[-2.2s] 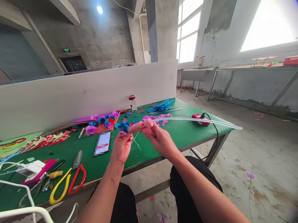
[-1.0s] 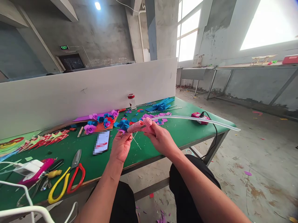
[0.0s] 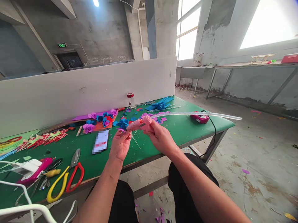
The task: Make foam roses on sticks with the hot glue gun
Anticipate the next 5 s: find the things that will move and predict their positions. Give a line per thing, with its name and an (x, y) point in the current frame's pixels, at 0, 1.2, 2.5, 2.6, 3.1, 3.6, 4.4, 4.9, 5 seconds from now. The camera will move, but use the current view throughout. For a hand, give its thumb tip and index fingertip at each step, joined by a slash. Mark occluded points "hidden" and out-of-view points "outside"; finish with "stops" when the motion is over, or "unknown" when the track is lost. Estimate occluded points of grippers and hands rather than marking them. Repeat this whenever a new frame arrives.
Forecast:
pink hot glue gun with long glue stick: (142, 124) (145, 122) (141, 123) (141, 123) (142, 124) (148, 120) (159, 122) (154, 125) (156, 124)
left hand: (130, 131)/(125, 131) (130, 131)/(124, 131) (132, 131)/(125, 131) (132, 131)/(125, 131) (132, 131)/(124, 131) (131, 131)/(126, 132) (130, 132)/(125, 131) (125, 129)/(120, 130) (125, 128)/(120, 130)
right hand: (146, 131)/(143, 124) (148, 129)/(145, 120) (149, 130)/(144, 123) (149, 130)/(144, 123) (148, 130)/(144, 123) (149, 127)/(150, 128) (160, 125)/(167, 130) (157, 126)/(161, 128) (157, 125)/(161, 127)

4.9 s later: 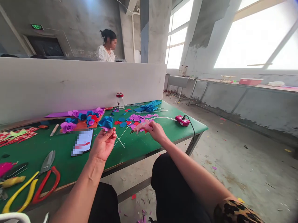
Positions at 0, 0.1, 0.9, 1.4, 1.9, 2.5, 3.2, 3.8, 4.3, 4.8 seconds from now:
pink hot glue gun with long glue stick: (143, 126) (145, 126) (149, 127) (153, 131) stops
blue foam rose on a stick: (107, 123) (107, 122) (107, 124) (109, 124) (118, 126) (122, 125) (120, 126) (118, 125) (122, 126) (119, 125)
left hand: (115, 129)/(108, 130) (115, 129)/(109, 130) (115, 131)/(108, 131) (116, 132)/(108, 131) (122, 134)/(113, 132) (125, 134)/(117, 134) (125, 136)/(115, 135) (122, 133)/(114, 133) stops
right hand: (146, 128)/(150, 130) (146, 127)/(150, 129) (151, 131)/(153, 132) (129, 128)/(132, 126) (116, 134)/(123, 129) (121, 133)/(126, 127) (121, 134)/(126, 129) (133, 122)/(133, 126) (122, 133)/(126, 131) (134, 122)/(133, 127)

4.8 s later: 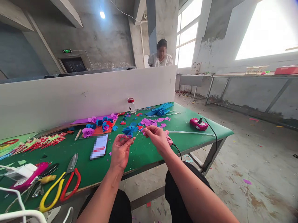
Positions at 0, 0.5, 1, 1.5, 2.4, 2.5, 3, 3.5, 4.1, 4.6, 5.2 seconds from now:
blue foam rose on a stick: (129, 131) (130, 131) (132, 135) (134, 135) (129, 131) (127, 131) (127, 128) (121, 133) (131, 136) (129, 135) (134, 135)
left hand: (134, 139)/(125, 138) (134, 140)/(126, 138) (133, 142)/(124, 140) (134, 142)/(125, 140) (131, 138)/(121, 139) (129, 137)/(119, 140) (129, 139)/(128, 134) (128, 138)/(127, 137) (135, 140)/(134, 140) (135, 139)/(132, 138) (139, 142)/(136, 138)
right hand: (143, 127)/(143, 133) (133, 137)/(133, 138) (129, 144)/(132, 142) (131, 141)/(134, 142) (132, 143)/(131, 138) (127, 148)/(129, 140) (131, 139)/(132, 140) (132, 137)/(132, 135) (136, 134)/(140, 137) (143, 127)/(143, 133) (139, 135)/(143, 136)

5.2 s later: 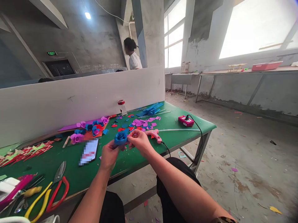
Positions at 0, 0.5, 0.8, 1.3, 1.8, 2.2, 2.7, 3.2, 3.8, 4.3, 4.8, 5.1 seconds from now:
blue foam rose on a stick: (122, 138) (120, 137) (122, 139) (116, 142) (117, 141) (117, 142) (110, 139) (104, 139) (118, 130) (115, 142) (119, 131) (112, 134)
left hand: (127, 144)/(125, 141) (126, 145)/(125, 143) (127, 147)/(126, 144) (118, 144)/(117, 146) (120, 144)/(119, 142) (122, 144)/(120, 140) (118, 141)/(117, 139) (113, 144)/(113, 143) (111, 141)/(112, 145) (104, 140)/(109, 144) (110, 141)/(114, 139) (113, 142)/(116, 142)
right hand: (126, 138)/(130, 138) (131, 128)/(133, 129) (126, 139)/(126, 138) (130, 131)/(127, 138) (123, 138)/(124, 142) (124, 137)/(124, 143) (129, 130)/(126, 136) (116, 148)/(115, 154) (120, 143)/(119, 144) (123, 142)/(123, 149) (119, 143)/(118, 145) (117, 147)/(117, 149)

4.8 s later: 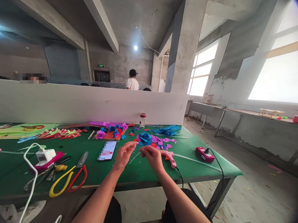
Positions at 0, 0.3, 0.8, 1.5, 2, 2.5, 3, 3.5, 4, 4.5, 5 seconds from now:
blue foam rose on a stick: (144, 139) (138, 140) (136, 141) (134, 139) (139, 150) (141, 154) (139, 150) (135, 144) (136, 139) (135, 140) (133, 141)
left hand: (136, 146)/(138, 144) (139, 147)/(139, 148) (141, 149)/(138, 147) (138, 149)/(137, 148) (141, 150)/(140, 153) (139, 150)/(141, 150) (137, 150)/(139, 152) (140, 150)/(139, 151) (140, 150)/(139, 147) (137, 146)/(138, 148) (136, 147)/(138, 150)
right hand: (142, 149)/(140, 151) (139, 153)/(138, 155) (138, 154)/(137, 156) (143, 147)/(144, 153) (141, 153)/(139, 152) (143, 155)/(140, 154) (144, 154)/(141, 149) (141, 153)/(139, 151) (138, 155)/(138, 157) (138, 155)/(137, 159) (137, 158)/(135, 162)

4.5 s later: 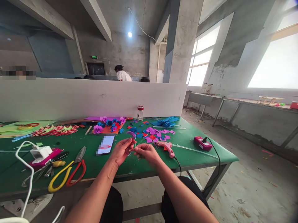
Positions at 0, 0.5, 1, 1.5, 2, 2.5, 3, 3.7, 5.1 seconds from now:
pink hot glue gun with long glue stick: (168, 147) (168, 147) (168, 147) (168, 147) (168, 147) (168, 147) (169, 145) (167, 141) (161, 138)
left hand: (133, 139)/(134, 141) (132, 140)/(135, 143) (132, 140)/(134, 142) (133, 140)/(134, 142) (137, 143)/(136, 144) (128, 144)/(129, 145) (158, 146)/(157, 149) (166, 145)/(165, 149) (166, 144)/(167, 142)
right hand: (135, 148)/(134, 152) (133, 151)/(132, 154) (132, 151)/(131, 154) (131, 150)/(130, 153) (133, 148)/(132, 151) (176, 138)/(173, 140) (176, 150)/(179, 156) (169, 147)/(170, 147) (180, 143)/(176, 146)

